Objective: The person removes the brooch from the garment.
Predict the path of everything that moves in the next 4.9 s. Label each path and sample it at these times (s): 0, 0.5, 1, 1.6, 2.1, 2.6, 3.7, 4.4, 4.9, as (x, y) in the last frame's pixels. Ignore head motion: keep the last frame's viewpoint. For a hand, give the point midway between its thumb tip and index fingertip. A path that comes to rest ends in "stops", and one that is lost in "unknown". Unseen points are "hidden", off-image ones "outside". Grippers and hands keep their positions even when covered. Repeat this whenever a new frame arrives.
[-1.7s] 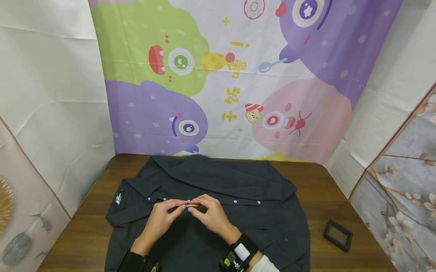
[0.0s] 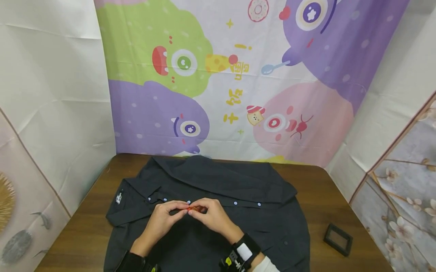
round red and yellow brooch: (194, 208) (194, 209) (194, 210) (196, 209) (197, 207) (200, 206) (209, 202) (215, 203) (218, 201)
right hand: (188, 206) (188, 207) (188, 208) (191, 207) (192, 206) (194, 204) (203, 200) (208, 201) (212, 200)

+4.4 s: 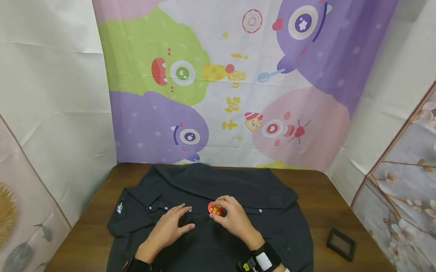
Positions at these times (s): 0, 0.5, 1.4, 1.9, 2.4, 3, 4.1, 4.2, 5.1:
round red and yellow brooch: (215, 209) (219, 207) (227, 207) (230, 207) (231, 206) (236, 204) (248, 201) (249, 201) (261, 199)
left hand: (193, 212) (190, 212) (189, 214) (187, 220) (183, 227) stops
right hand: (209, 207) (212, 206) (220, 206) (222, 206) (224, 204) (229, 203) (240, 200) (241, 199) (253, 197)

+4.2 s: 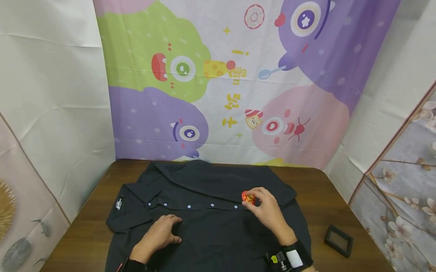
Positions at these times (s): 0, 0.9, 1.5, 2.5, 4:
round red and yellow brooch: (249, 198) (261, 196) (272, 197) (288, 199) (312, 204)
right hand: (241, 196) (253, 194) (264, 194) (278, 196) (301, 200)

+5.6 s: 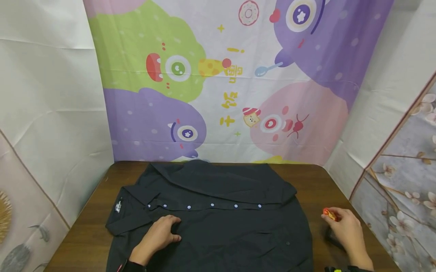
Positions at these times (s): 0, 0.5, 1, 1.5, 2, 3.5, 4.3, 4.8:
round red and yellow brooch: (330, 214) (334, 218) (337, 224) (339, 227) (339, 232) stops
right hand: (317, 209) (321, 212) (325, 218) (328, 221) (327, 225) stops

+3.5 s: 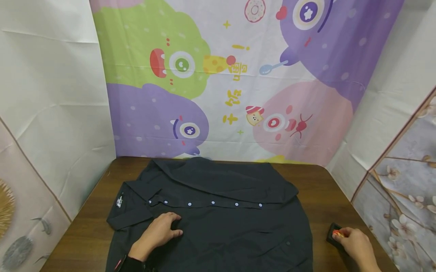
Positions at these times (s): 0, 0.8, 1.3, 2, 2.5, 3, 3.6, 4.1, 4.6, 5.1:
right hand: (327, 230) (327, 228) (328, 227) (327, 223) (325, 215) (322, 210) (316, 204) (310, 200) (303, 195) (298, 193)

